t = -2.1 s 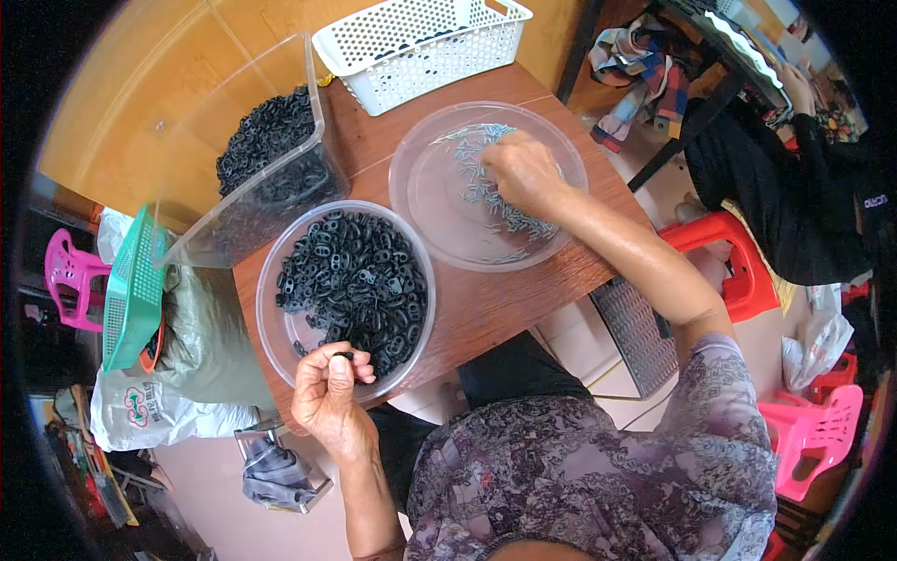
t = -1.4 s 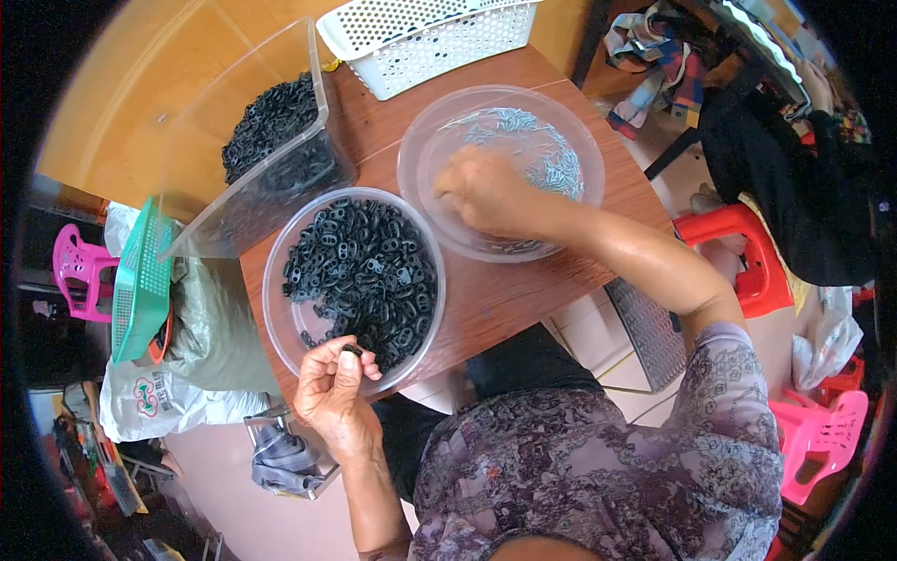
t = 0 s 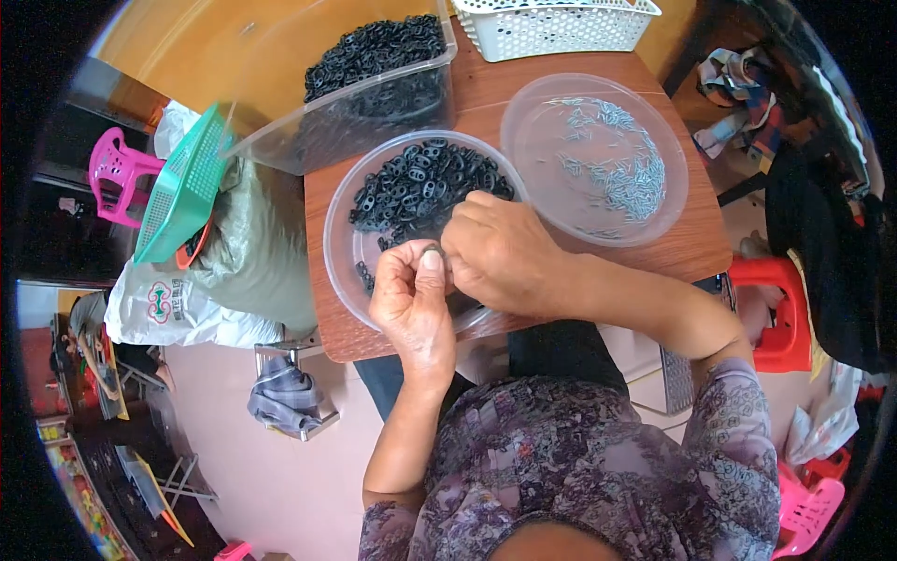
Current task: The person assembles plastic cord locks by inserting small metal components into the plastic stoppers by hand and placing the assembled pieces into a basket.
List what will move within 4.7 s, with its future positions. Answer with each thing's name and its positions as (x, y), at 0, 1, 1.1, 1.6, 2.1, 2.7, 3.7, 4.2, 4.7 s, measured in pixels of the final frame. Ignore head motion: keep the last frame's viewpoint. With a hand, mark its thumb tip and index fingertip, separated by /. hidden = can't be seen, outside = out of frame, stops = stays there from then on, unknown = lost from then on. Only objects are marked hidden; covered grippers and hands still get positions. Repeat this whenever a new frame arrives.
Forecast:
black plastic cord lock piece: (433, 251) (408, 276) (413, 280) (408, 285) (407, 285) (411, 289) (409, 299) (377, 295) (377, 295)
small metal pin: hidden (424, 272) (423, 274) (417, 285) (418, 284) hidden hidden (384, 289) (383, 290)
left hand: (432, 250)/(433, 251) (401, 277)/(404, 272) (407, 280)/(409, 274) (404, 286)/(406, 278) (404, 287)/(406, 282) (410, 290)/(411, 287) (412, 301)/(412, 291) (375, 297)/(371, 282) (374, 296)/(371, 284)
right hand: (453, 255)/(464, 253) (439, 278)/(443, 272) (438, 278)/(443, 277) (433, 281)/(439, 288) (434, 282)/(440, 289) (426, 288)/(434, 286) (427, 301)/(439, 298) (421, 239)/(426, 229) (410, 237)/(420, 233)

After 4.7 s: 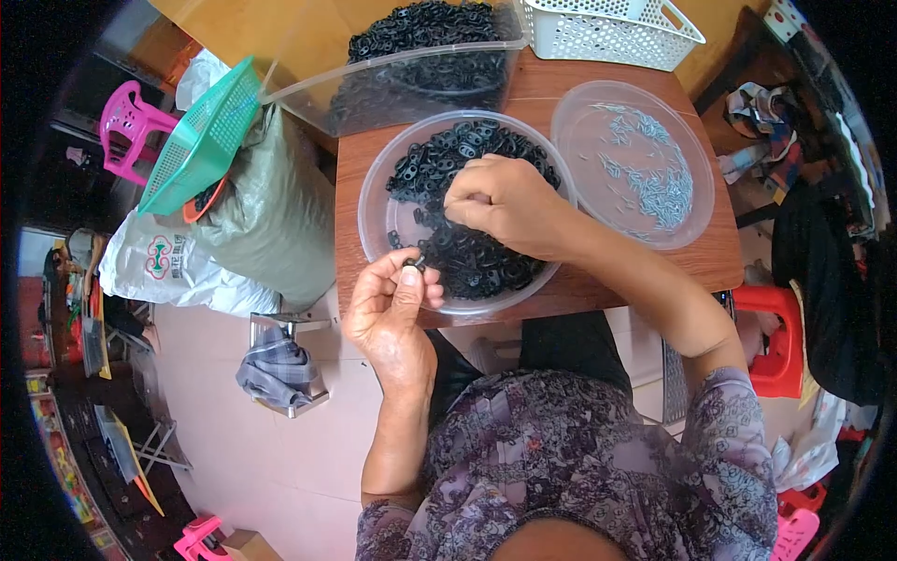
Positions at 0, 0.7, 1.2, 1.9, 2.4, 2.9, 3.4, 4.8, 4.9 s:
black plastic cord lock piece: (413, 264) (423, 256) (422, 255) (435, 264) (441, 265) (438, 266) (438, 265) (450, 277) (450, 277)
small metal pin: (421, 259) (429, 251) (428, 250) (440, 259) hidden hidden hidden hidden hidden
black plastic cord lock shell: hidden (445, 234) (442, 253) (445, 246) (445, 245) (445, 248) (441, 258) (451, 273) (451, 273)
left hand: (412, 264)/(408, 252) (417, 258)/(415, 242) (416, 257)/(413, 242) (430, 266)/(428, 252) (435, 269)/(429, 254) (434, 271)/(425, 254) (436, 269)/(422, 250) (441, 285)/(429, 258) (441, 285)/(430, 259)
right hand: (455, 210)/(463, 208) (457, 227)/(443, 225) (457, 257)/(436, 245) (459, 235)/(448, 237) (455, 240)/(452, 237) (457, 243)/(450, 240) (454, 253)/(450, 254) (463, 291)/(465, 263) (463, 290)/(466, 262)

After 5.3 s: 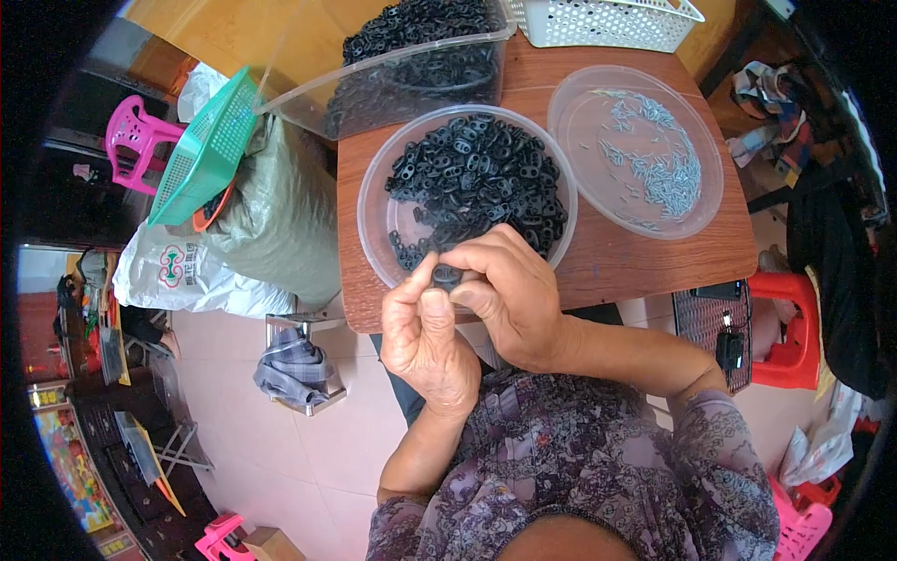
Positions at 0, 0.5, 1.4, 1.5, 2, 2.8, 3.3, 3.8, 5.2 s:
left hand: (433, 292)/(424, 266) (436, 302)/(435, 275) (382, 246)/(375, 228) (381, 244)/(374, 229) (429, 256)/(432, 228) (444, 253)/(428, 217) (449, 255)/(444, 245) (439, 256)/(440, 254) (452, 253)/(453, 249)
right hand: (457, 293)/(459, 261) (454, 293)/(457, 265) outside outside (586, 79)/(584, 76) (467, 273)/(458, 256) (469, 259)/(469, 261) (599, 153)/(596, 147) (561, 150)/(567, 147)

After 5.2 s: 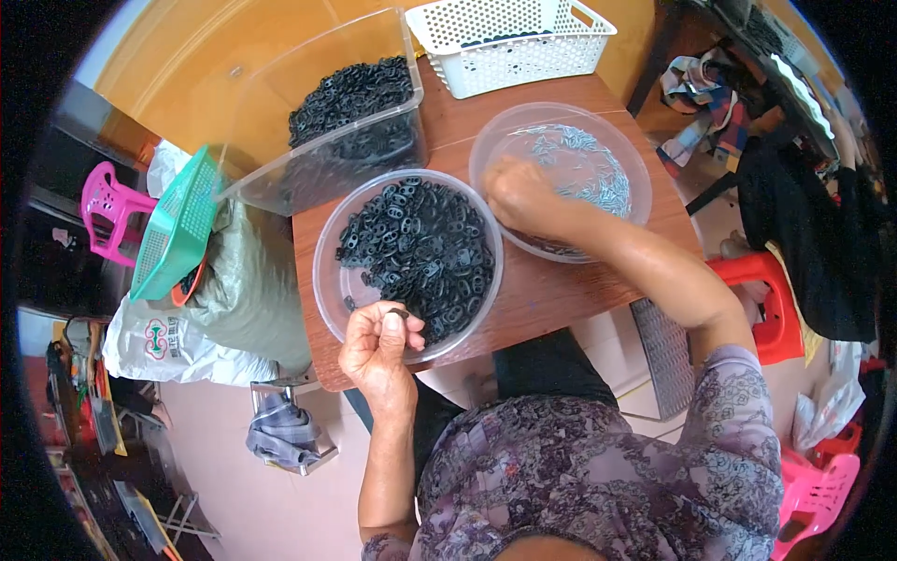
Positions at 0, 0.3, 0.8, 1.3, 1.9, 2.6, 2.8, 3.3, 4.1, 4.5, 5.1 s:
black plastic cord lock piece: (398, 313) (396, 311) (389, 311) (393, 318) (397, 323) (384, 320) (386, 321) (390, 323) (380, 312) (378, 319) (365, 317)
small metal pin: hidden hidden (406, 307) (402, 317) (398, 318) (392, 319) (392, 318) hidden hidden (387, 315) (371, 313)
left hand: (395, 312)/(397, 308) (392, 311)/(394, 306) (385, 313)/(389, 306) (392, 319)/(395, 310) (394, 324)/(395, 320) (382, 321)/(386, 317) (384, 321)/(388, 317) (389, 323)/(395, 317) (379, 314)/(378, 300) (376, 322)/(376, 308) unknown
right hand: (491, 196)/(497, 192) (489, 205)/(491, 201) (418, 309)/(412, 302) (410, 314)/(407, 299) (409, 322)/(404, 309) (405, 316)/(403, 310) (405, 319)/(406, 315) (402, 321)/(409, 320) (392, 229)/(390, 223) (385, 242)/(381, 239) (381, 268)/(373, 260)

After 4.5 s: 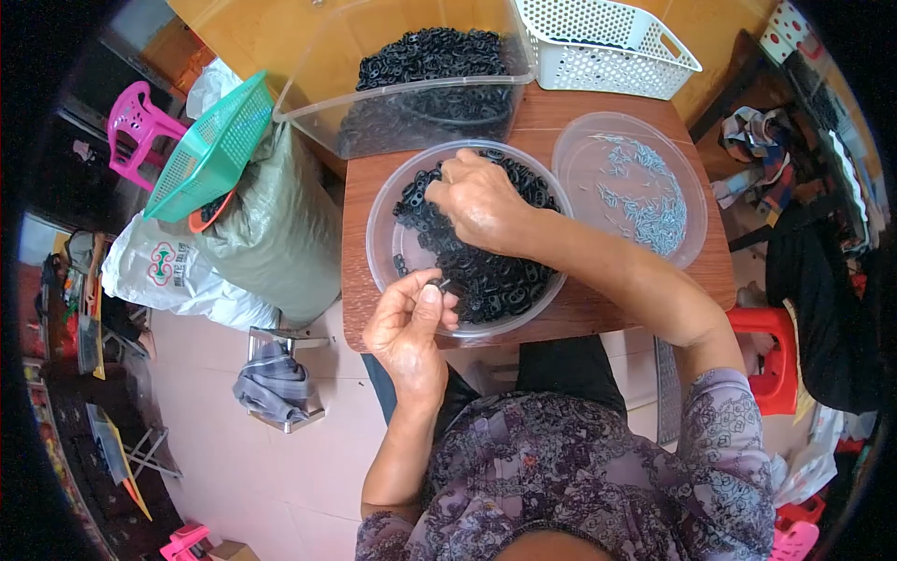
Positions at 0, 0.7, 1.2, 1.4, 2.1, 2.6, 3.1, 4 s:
black plastic cord lock piece: (436, 283) (423, 278) (412, 274) (416, 275) (424, 281) (429, 287) (447, 291) (449, 291)
small metal pin: (446, 282) (431, 275) (419, 270) (423, 271) (431, 276) (436, 282) hidden hidden
black plastic cord lock shell: hidden hidden (432, 269) (442, 286) (454, 284) (464, 274) (458, 274) (454, 284)
right hand: (450, 207)/(446, 203) (438, 233)/(432, 223) (443, 267)/(435, 254) (453, 288)/(443, 278) (465, 297)/(466, 280) (472, 280)/(466, 267) (471, 268)/(461, 264) (473, 286)/(467, 280)

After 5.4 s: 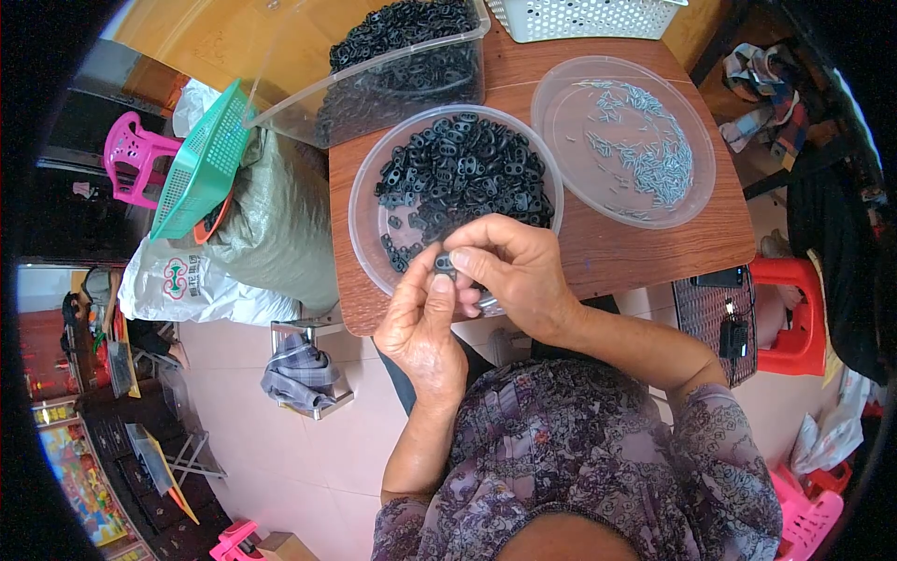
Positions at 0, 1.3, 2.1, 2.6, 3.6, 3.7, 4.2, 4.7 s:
black plastic cord lock piece: (444, 268) (446, 266) (451, 266) (449, 270) outside outside hidden hidden
black plastic cord lock shell: (444, 262) (446, 262) (452, 264) (451, 268) outside outside hidden hidden
black plastic cord lock piece: hidden hidden hidden hidden hidden hidden (430, 237) (449, 248)
left hand: (443, 275)/(431, 247) (442, 274)/(431, 243) (438, 277)/(428, 248) (440, 282)/(428, 257) (390, 231)/(394, 222) (395, 228)/(400, 221) (429, 231)/(424, 212) (447, 247)/(450, 238)
right hand: (461, 252)/(454, 252) (463, 283)/(458, 253) (466, 283)/(464, 252) (460, 287)/(460, 256) outside outside (508, 152)/(496, 143) (472, 251)/(478, 245)

